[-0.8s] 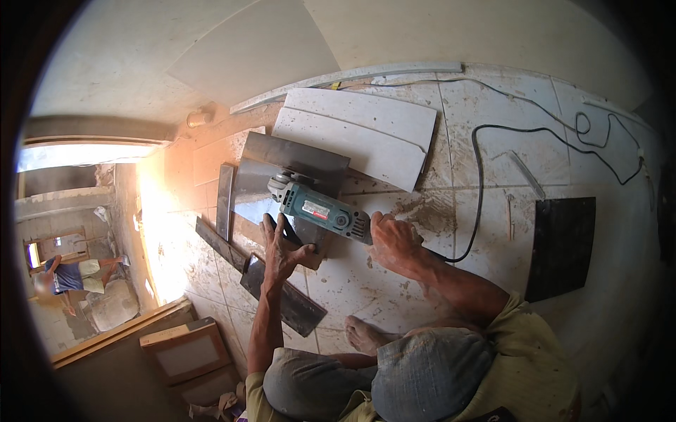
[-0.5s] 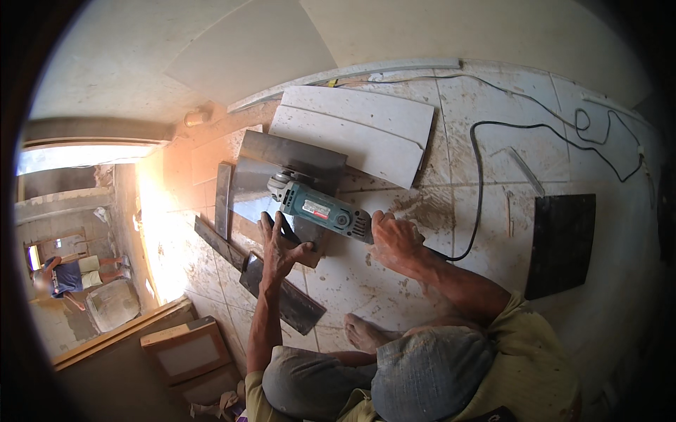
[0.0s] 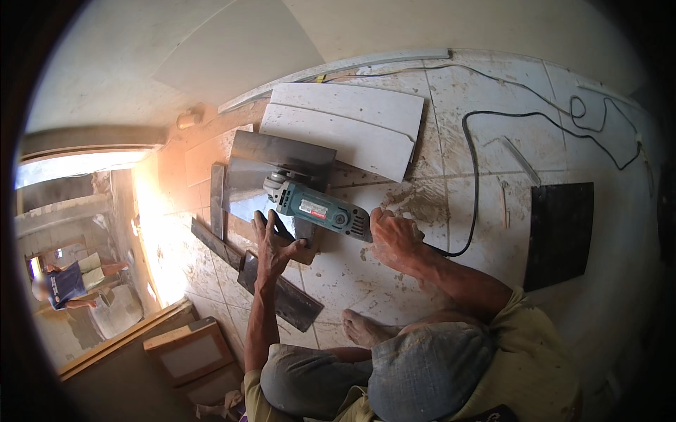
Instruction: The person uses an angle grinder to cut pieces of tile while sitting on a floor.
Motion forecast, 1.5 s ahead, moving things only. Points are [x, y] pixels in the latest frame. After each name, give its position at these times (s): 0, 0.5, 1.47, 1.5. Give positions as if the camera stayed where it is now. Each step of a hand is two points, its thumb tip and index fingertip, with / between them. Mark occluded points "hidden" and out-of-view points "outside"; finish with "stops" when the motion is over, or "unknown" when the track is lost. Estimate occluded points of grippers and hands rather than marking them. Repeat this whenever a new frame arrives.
teal angle grinder: [320, 209] [324, 213] [335, 219] [335, 219]
right hand: [376, 243]/[382, 224] [379, 244]/[387, 226] [394, 245]/[397, 231] [394, 245]/[398, 231]

